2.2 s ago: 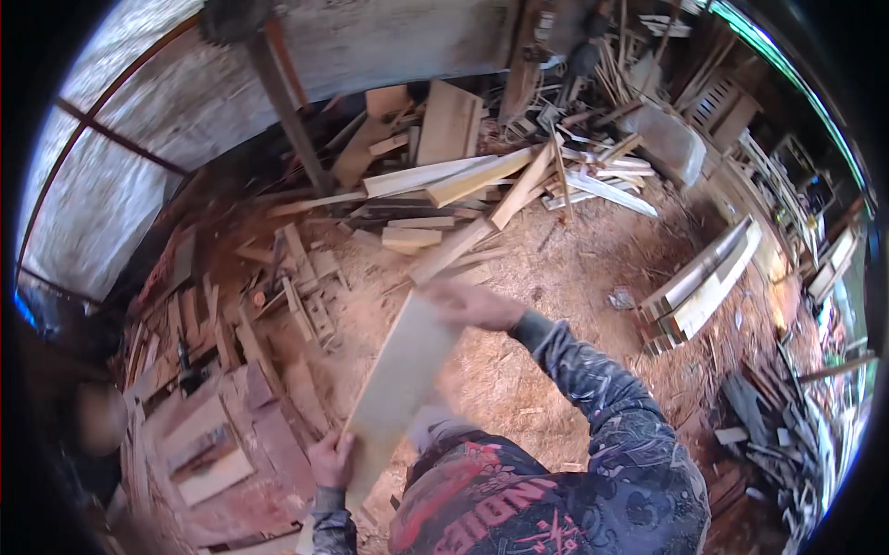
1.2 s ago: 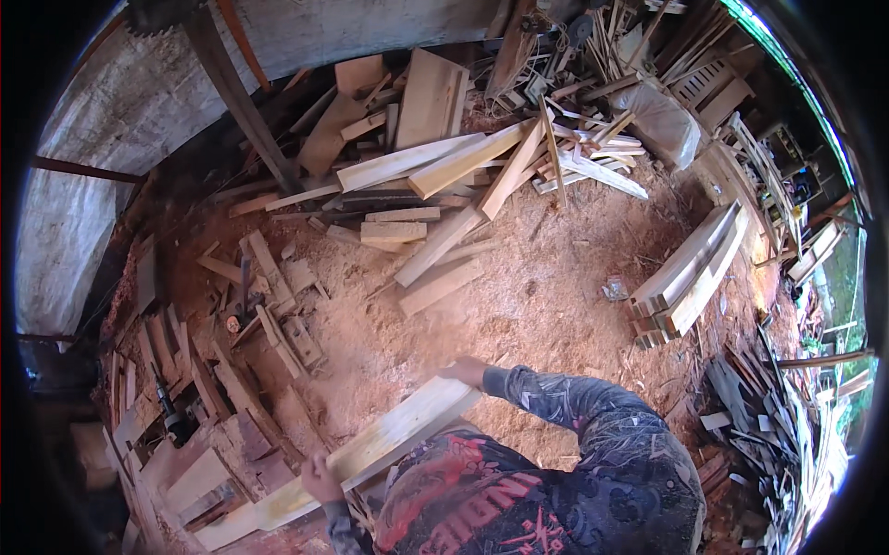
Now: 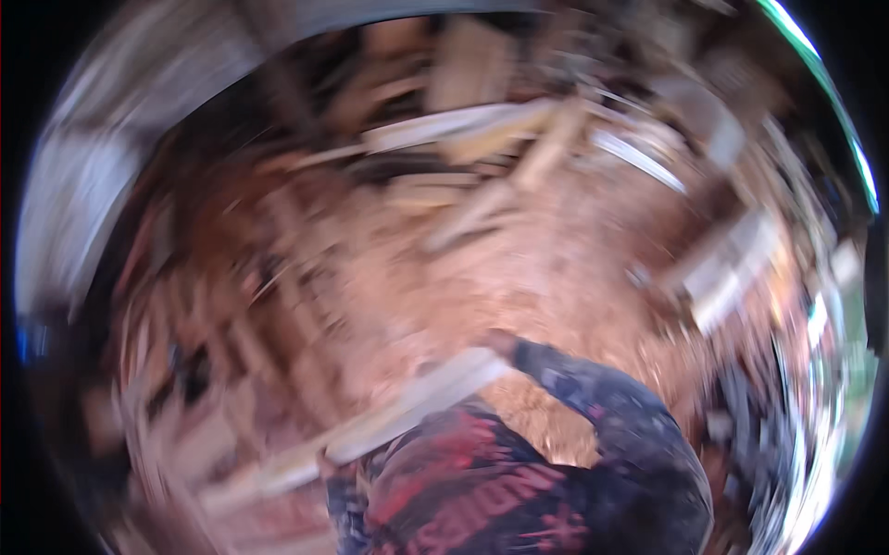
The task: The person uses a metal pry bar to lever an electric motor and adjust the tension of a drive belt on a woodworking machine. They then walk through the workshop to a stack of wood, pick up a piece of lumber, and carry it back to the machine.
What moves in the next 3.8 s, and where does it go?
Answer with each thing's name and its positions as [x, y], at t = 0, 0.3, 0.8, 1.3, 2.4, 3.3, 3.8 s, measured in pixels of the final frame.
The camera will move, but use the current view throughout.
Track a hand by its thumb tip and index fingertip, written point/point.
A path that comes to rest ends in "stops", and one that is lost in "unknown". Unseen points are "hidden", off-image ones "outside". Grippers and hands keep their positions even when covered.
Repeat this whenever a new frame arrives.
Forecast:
long pale wooden plank: [354, 441] [341, 436] [343, 429] [333, 434] [334, 439] [344, 461] [337, 502]
left hand: [321, 445]/[335, 435] [321, 439]/[334, 444] [292, 441]/[292, 448] [270, 457]/[280, 459] [265, 458]/[273, 463] [295, 501]/[301, 496] [289, 486]/[297, 510]
right hand: [478, 346]/[473, 350] [482, 350]/[475, 362] [443, 358]/[437, 372] [443, 353]/[437, 367] [437, 355]/[431, 368] [375, 385]/[373, 365] [328, 407]/[327, 392]

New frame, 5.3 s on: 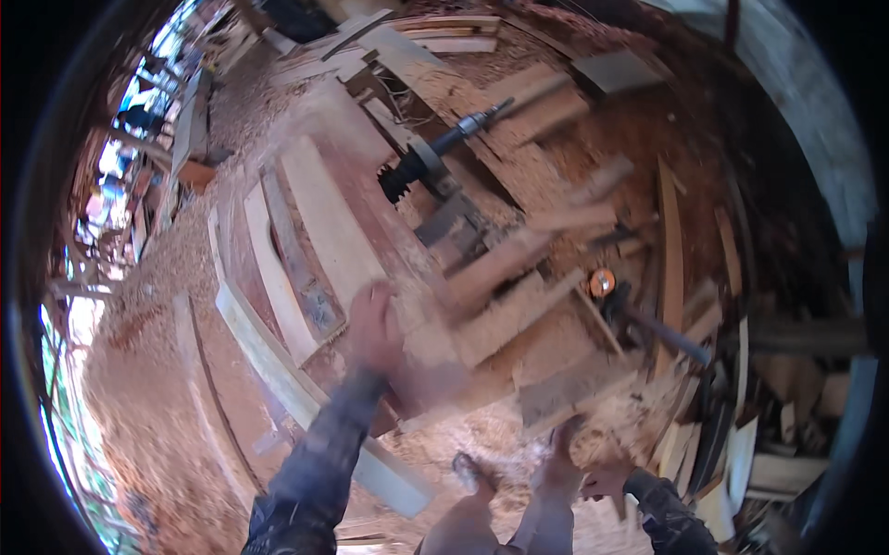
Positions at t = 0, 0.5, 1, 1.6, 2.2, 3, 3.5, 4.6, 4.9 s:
left hand: [390, 310]/[390, 286] [384, 241]/[379, 225] [382, 243]/[377, 228] [388, 241]/[378, 227] [388, 243]/[380, 229] [386, 236]/[379, 226] [418, 388]/[408, 361] [351, 524]/[355, 517] [341, 535]/[342, 529]
right hand: [589, 487]/[596, 489] [420, 76]/[422, 76] [416, 102]/[419, 103] [409, 108]/[413, 107] [404, 105]/[409, 108] [549, 63]/[545, 34] outside [548, 514]/[551, 516] [372, 525]/[384, 519]

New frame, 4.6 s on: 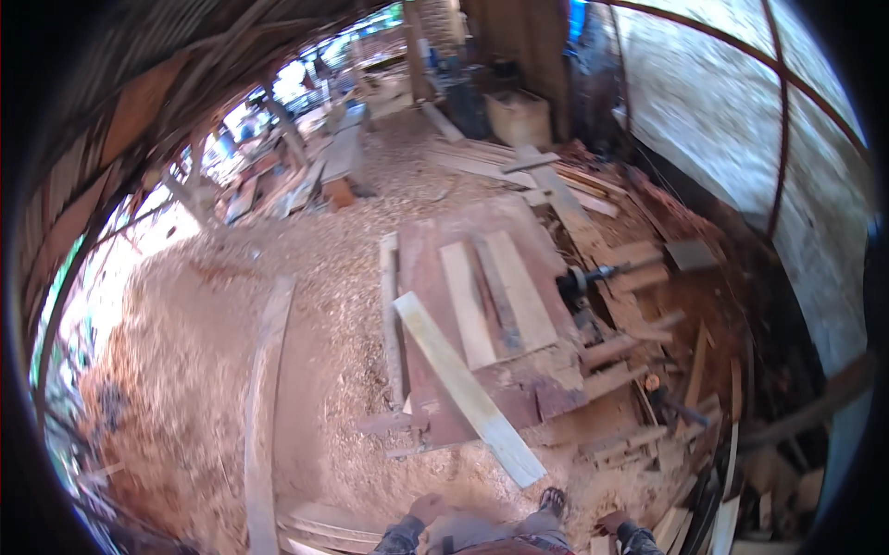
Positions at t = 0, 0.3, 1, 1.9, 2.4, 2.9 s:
left hand: [447, 499]/[446, 497] [393, 523]/[393, 521] [303, 445]/[307, 446] [285, 300]/[286, 302] [314, 249]/[314, 250] [350, 210]/[350, 211]
right hand: [598, 522]/[596, 528] [489, 490]/[493, 491] [368, 437]/[377, 445] [344, 348]/[347, 354] [364, 283]/[368, 283] [379, 241]/[382, 245]

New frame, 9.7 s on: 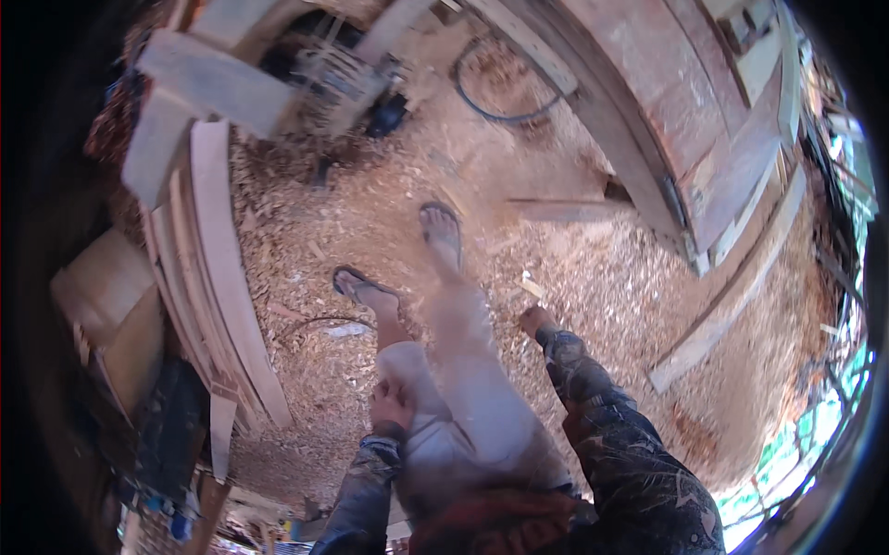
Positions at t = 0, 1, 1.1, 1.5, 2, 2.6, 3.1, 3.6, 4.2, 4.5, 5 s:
small yellowish wood stick: [533, 287] [504, 292] [494, 277] [455, 169] [417, 94] [415, 94] [424, 93] [420, 95] stops
left hand: [411, 396]/[399, 382] [376, 378]/[361, 365] [376, 379]/[360, 365] [385, 378]/[367, 365] [387, 381]/[375, 372] stops
right hand: [522, 320]/[525, 322] [511, 289]/[518, 282] [499, 267]/[504, 261] [460, 170]/[460, 156] [426, 85]/[432, 94] [421, 91]/[436, 98] [424, 91]/[443, 96] [420, 92]/[439, 100] [422, 92]/[440, 97] [424, 93]/[439, 99] [422, 99]/[433, 97]

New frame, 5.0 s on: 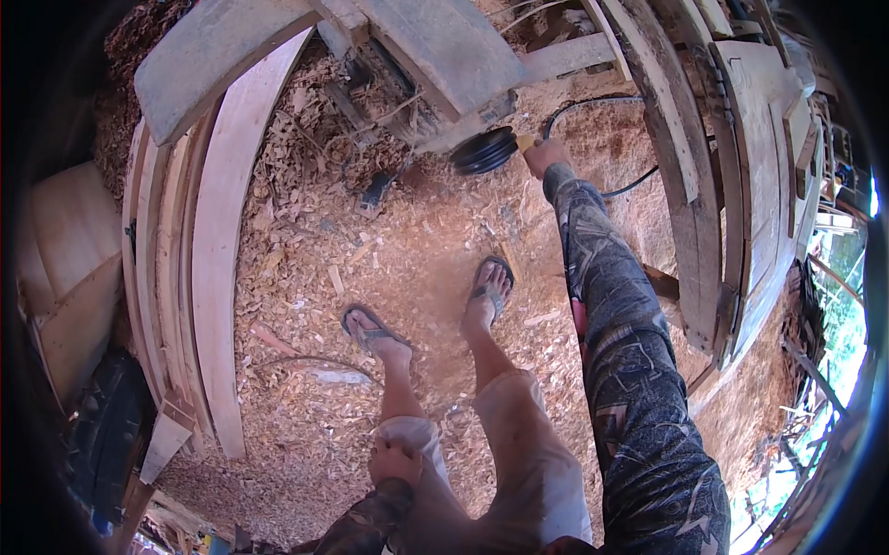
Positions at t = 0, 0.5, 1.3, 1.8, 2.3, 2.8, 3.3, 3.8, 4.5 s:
small yellowish wood stick: [528, 144] [529, 144] [524, 145] [523, 145] [527, 143] [528, 144] [525, 144] [543, 171] [641, 404]
right hand: [526, 150]/[533, 151] [527, 150]/[535, 151] [524, 149]/[531, 150] [523, 150]/[529, 148] [525, 150]/[531, 149] [525, 149]/[531, 149] [524, 145]/[531, 147] [523, 176]/[535, 166] [632, 427]/[640, 415]

